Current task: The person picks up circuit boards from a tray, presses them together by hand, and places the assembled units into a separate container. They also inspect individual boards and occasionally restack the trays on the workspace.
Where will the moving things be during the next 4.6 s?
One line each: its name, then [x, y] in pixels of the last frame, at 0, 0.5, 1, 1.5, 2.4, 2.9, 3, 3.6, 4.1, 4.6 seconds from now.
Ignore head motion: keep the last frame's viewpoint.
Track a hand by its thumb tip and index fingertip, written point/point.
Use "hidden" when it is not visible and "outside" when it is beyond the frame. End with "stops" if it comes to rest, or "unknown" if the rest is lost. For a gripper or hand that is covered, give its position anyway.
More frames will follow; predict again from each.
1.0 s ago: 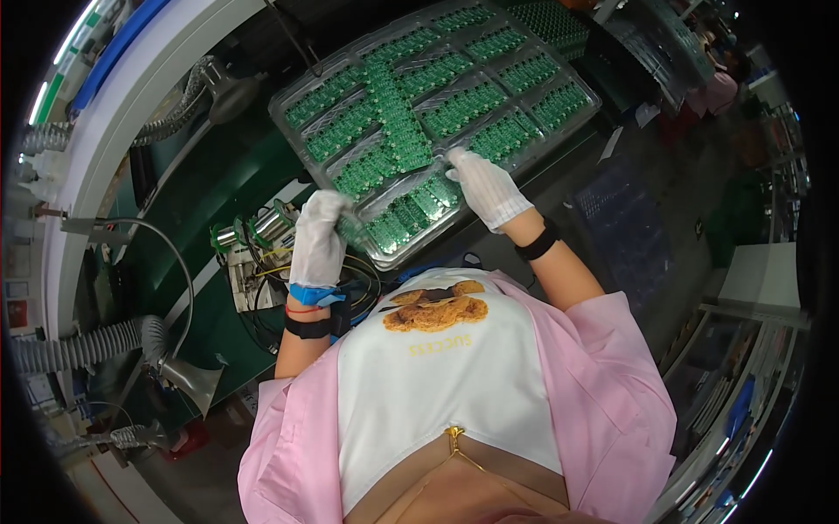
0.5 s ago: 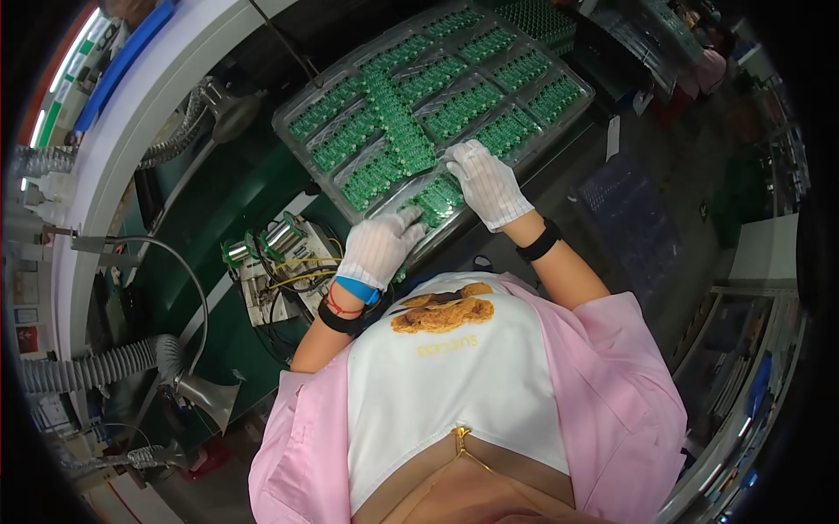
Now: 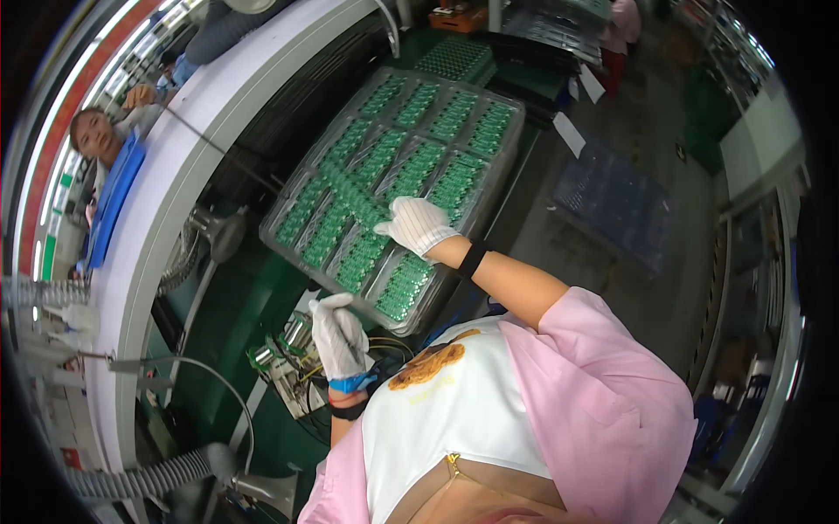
long green circuit board panel: [355, 195] [468, 158] [608, 100] [544, 82] [535, 85] stops
clear plastic tray with white label: [557, 24] [557, 24] [557, 24] [557, 24] [557, 24] [568, 21] [585, 18] [642, 80] [514, 210] [399, 186]
left hand: [324, 303]/[352, 304] [358, 290]/[386, 299] [519, 190]/[531, 208] [532, 180]/[544, 198] [513, 191]/[535, 205] [538, 168]/[556, 194] [536, 177]/[555, 202] [517, 251]/[532, 250] [480, 407]/[505, 390] [405, 324]/[428, 327]
right hand: [376, 226]/[399, 224] [528, 177]/[528, 187] [630, 112]/[631, 122] [568, 85]/[569, 91] [595, 66]/[600, 72] [608, 46]/[605, 47] [626, 48]/[623, 49] [729, 168]/[729, 154] [639, 148]/[620, 134] [519, 110]/[505, 108]

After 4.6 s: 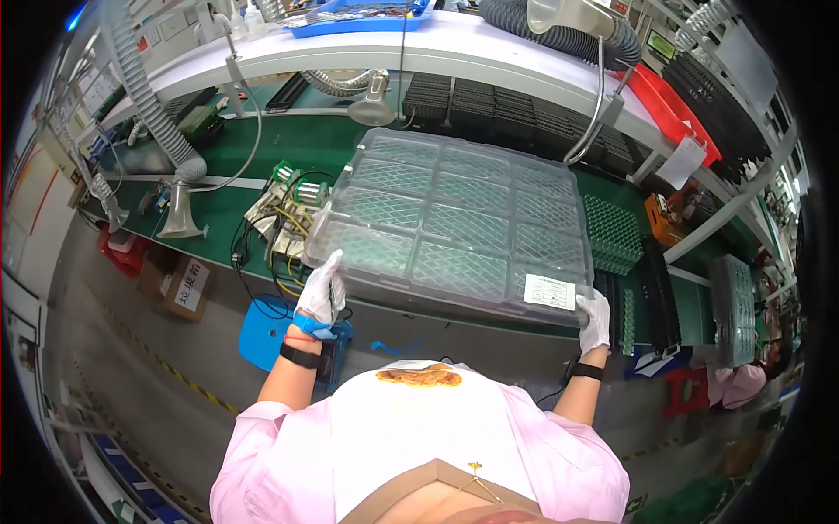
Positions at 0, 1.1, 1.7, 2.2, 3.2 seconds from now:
clear plastic tray with white label: [455, 219] [470, 205] stops
small green circuit board: hidden hidden [482, 225] [526, 166] [518, 169]
small green circuit board: hidden hidden [477, 238] [476, 214] hidden
left hand: [335, 256]/[339, 275] [396, 195]/[404, 192] [483, 219]/[478, 227] [477, 193]/[477, 198] [467, 185]/[452, 182]
right hand: [579, 300]/[577, 288] [499, 249]/[506, 227] [486, 232]/[495, 232] [521, 168]/[524, 170] [516, 171]/[520, 164]

